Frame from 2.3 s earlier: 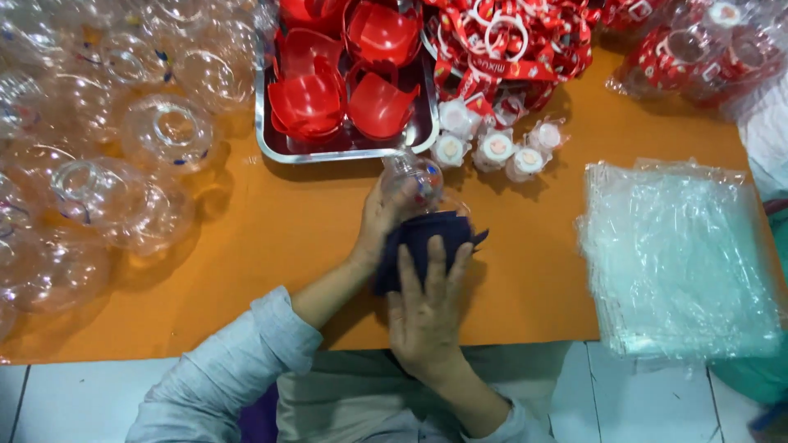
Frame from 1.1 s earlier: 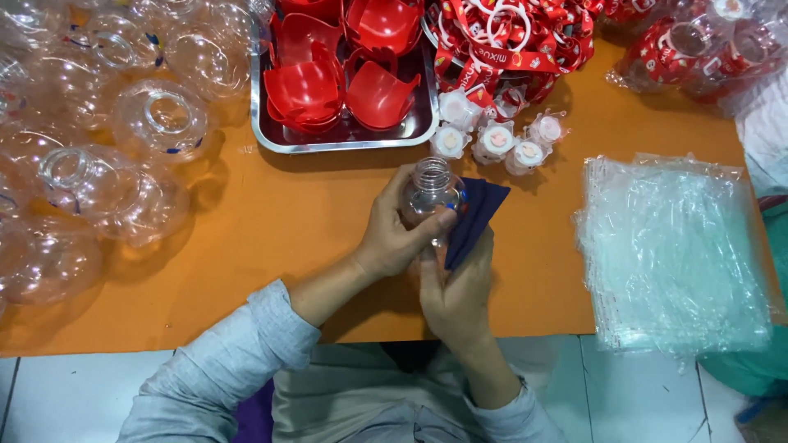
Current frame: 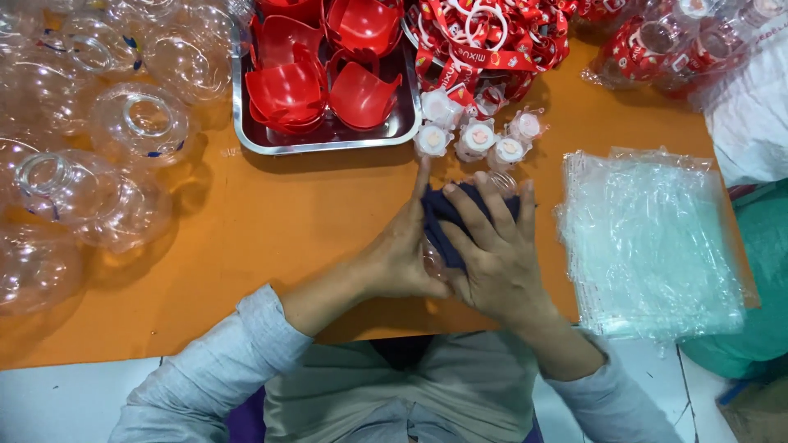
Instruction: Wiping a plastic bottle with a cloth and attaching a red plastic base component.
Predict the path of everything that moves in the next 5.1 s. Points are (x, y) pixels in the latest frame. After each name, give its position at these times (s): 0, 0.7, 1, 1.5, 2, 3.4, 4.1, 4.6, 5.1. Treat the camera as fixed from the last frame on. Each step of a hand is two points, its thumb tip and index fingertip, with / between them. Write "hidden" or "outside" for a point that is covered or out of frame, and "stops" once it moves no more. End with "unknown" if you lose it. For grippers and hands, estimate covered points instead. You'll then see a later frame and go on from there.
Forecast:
clear plastic snowman bottle: (453, 240) (467, 241) (460, 222) (429, 211) (442, 220) (429, 205) (429, 191) (426, 183) (418, 174)
navy blue cloth: (465, 221) (489, 186) (512, 183) (455, 181) (488, 222) (433, 257) (454, 263) (462, 233) (444, 234)
left hand: (458, 283)/(424, 155) (451, 293)/(444, 164) (456, 279)/(439, 147) (446, 268)/(432, 152) (449, 257)/(448, 184) (452, 214)/(426, 167) (441, 216)/(421, 147) (409, 200)/(420, 141) (370, 152)/(386, 119)
right hand: (426, 262)/(442, 223) (486, 172)/(482, 227) (507, 203)/(501, 183) (453, 224)/(487, 166) (459, 258)/(441, 249) (466, 220)/(436, 216) (497, 234)/(467, 232) (504, 221)/(472, 211) (476, 221)/(443, 231)

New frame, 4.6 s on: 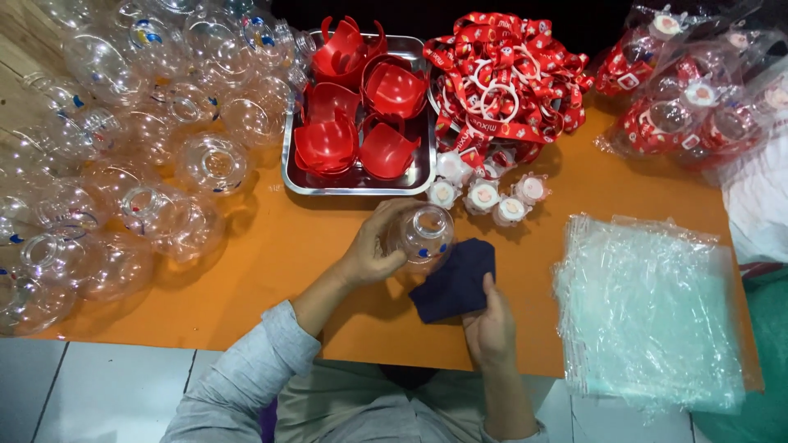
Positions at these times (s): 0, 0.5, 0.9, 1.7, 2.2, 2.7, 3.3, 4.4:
navy blue cloth: (454, 281) (437, 280) (437, 282) (440, 283) (441, 285) (459, 286) (465, 298) (476, 270)
red plastic base piece: (387, 150) (387, 150) (387, 150) (394, 149) (385, 158) (379, 285) (453, 263) (442, 285)
left hand: (406, 251)/(420, 204) (379, 207)/(393, 184) (405, 182)/(399, 159) (391, 153)/(395, 155) (365, 162)/(376, 163) (348, 280)/(363, 282) (428, 263)/(433, 270) (418, 263)/(421, 275)
right hand: (491, 275)/(467, 261) (465, 274)/(437, 277) (464, 276)/(440, 264) (475, 271)/(446, 264) (473, 276)/(446, 266) (495, 288)/(468, 269) (452, 327)/(453, 292) (475, 286)/(474, 252)

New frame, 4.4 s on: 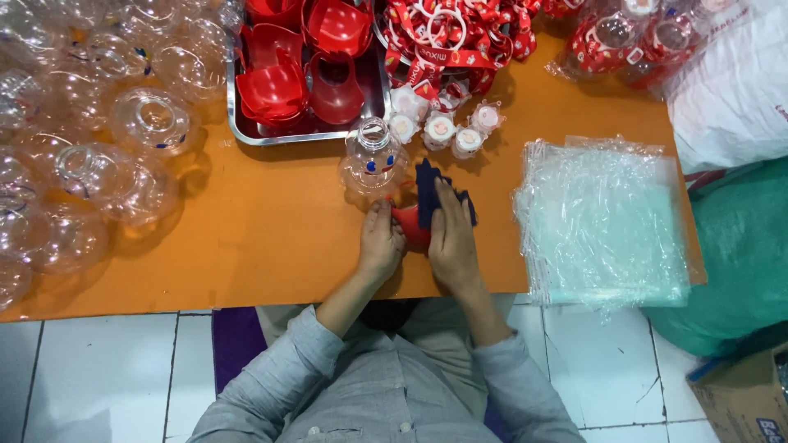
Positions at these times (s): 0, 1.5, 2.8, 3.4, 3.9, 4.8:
navy blue cloth: (438, 197) (424, 210) (444, 223) (467, 188) (450, 200) (401, 220)
red plastic base piece: (411, 223) (412, 194) (427, 208) (424, 209) (424, 217) (402, 239)
left hand: (384, 201)/(388, 213) (382, 206)/(389, 208) (408, 205)/(419, 188) (440, 223)/(416, 180) (424, 225)/(416, 184) (391, 209)/(418, 207)
right hand: (438, 212)/(435, 181) (408, 247)/(406, 210) (463, 227)/(443, 237) (487, 200)/(479, 189) (468, 181)/(449, 194) (399, 219)/(393, 207)

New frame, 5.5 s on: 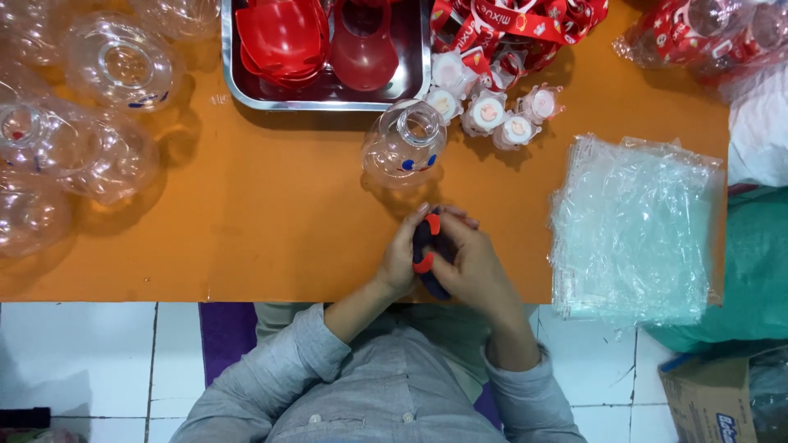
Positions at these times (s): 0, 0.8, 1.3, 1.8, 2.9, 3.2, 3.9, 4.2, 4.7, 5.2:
navy blue cloth: (431, 251) (441, 229) (440, 242) (434, 235) (441, 229) (437, 229) (431, 261) (429, 250) (443, 229) (431, 235)
left hand: (432, 199)/(463, 207) (420, 205)/(441, 206) (427, 198)/(457, 203) (426, 200)/(452, 204) (427, 204)/(448, 207) (424, 206)/(446, 210) (435, 202)/(468, 207) (438, 203)/(469, 208) (423, 203)/(445, 206) (423, 201)/(442, 211)
right hand: (420, 248)/(416, 230) (436, 230)/(440, 226) (448, 248)/(441, 234) (439, 237)/(435, 229) (435, 225)/(435, 220) (437, 221)/(434, 219) (415, 263)/(414, 238) (421, 254)/(423, 245) (432, 226)/(436, 226) (422, 238)/(418, 225)

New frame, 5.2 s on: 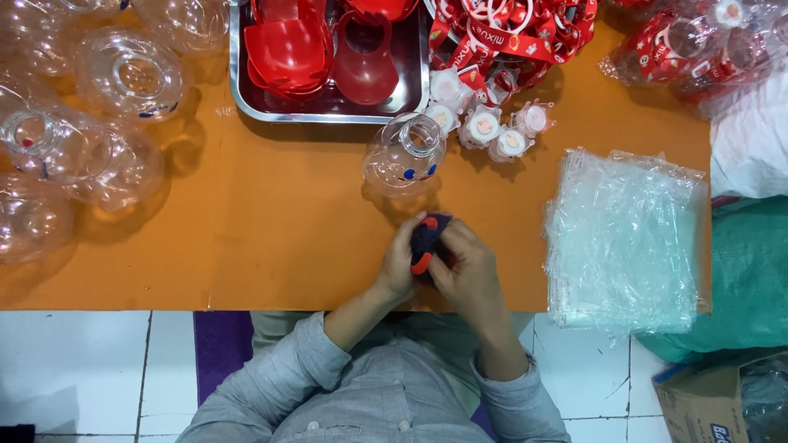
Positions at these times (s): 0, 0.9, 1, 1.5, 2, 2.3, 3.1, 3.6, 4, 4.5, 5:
navy blue cloth: (430, 242) (429, 264) (429, 265) (422, 249) (438, 240) (420, 255) (430, 272) (469, 264) (527, 222) (460, 226) (457, 236)
red plastic base piece: (425, 251) (434, 251) (433, 256) (426, 251) (430, 257) (430, 253) (437, 249) (449, 242) (467, 237) (442, 232) (447, 224)
left hand: (421, 211)/(439, 220) (433, 217)/(465, 222) (433, 217)/(466, 221) (429, 213)/(463, 215) (423, 215)/(442, 219) (429, 220)/(466, 218) (433, 218)/(463, 219) (428, 218)/(444, 216) (450, 224)/(465, 218) (440, 225)/(456, 224) (428, 218)/(447, 221)
right hand: (421, 245)/(418, 233) (418, 264)/(416, 250) (418, 269)/(418, 260) (418, 258)/(414, 249) (426, 242)/(431, 247) (415, 265)/(408, 254) (411, 299)/(416, 270) (445, 287)/(452, 262) (530, 232)/(526, 216) (459, 243)/(468, 208) (441, 260)/(459, 221)

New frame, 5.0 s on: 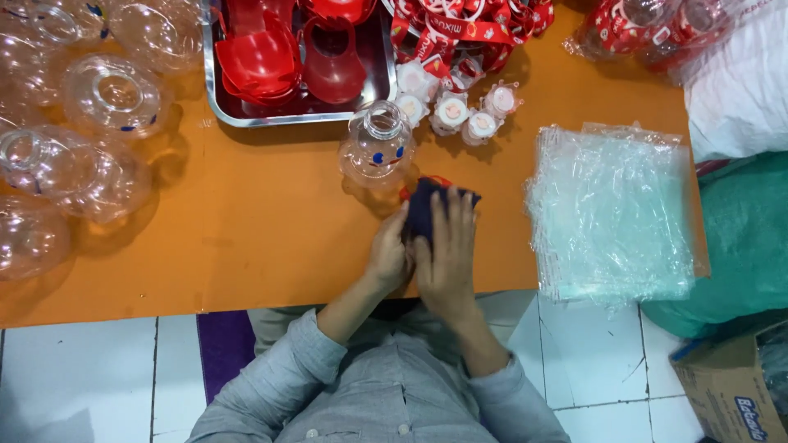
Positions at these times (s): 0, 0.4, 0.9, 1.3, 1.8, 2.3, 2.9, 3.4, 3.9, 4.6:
navy blue cloth: (433, 209) (437, 209) (443, 190) (438, 219) (443, 223) (451, 218) (455, 223) (439, 209) (462, 220) (499, 204)
red plastic base piece: (425, 201) (428, 198) (421, 215) (440, 199) (435, 201) (424, 219) (432, 236) (439, 251) (453, 240) (452, 235)
left hand: (405, 197)/(424, 198) (409, 200)/(429, 209) (390, 193)/(439, 201) (390, 185)/(437, 203) (400, 192)/(430, 212) (400, 216)/(433, 243) (422, 228)/(439, 254) (457, 262)/(452, 253) (470, 255)/(448, 262) (437, 225)/(436, 261)
right hand: (420, 235)/(434, 195) (420, 235)/(422, 196) (436, 209)/(440, 175) (412, 245)/(421, 205) (438, 248)/(437, 211) (451, 240)/(469, 199) (440, 250)/(440, 212) (444, 223)/(432, 199) (482, 192)/(465, 228) (537, 209)/(509, 209)

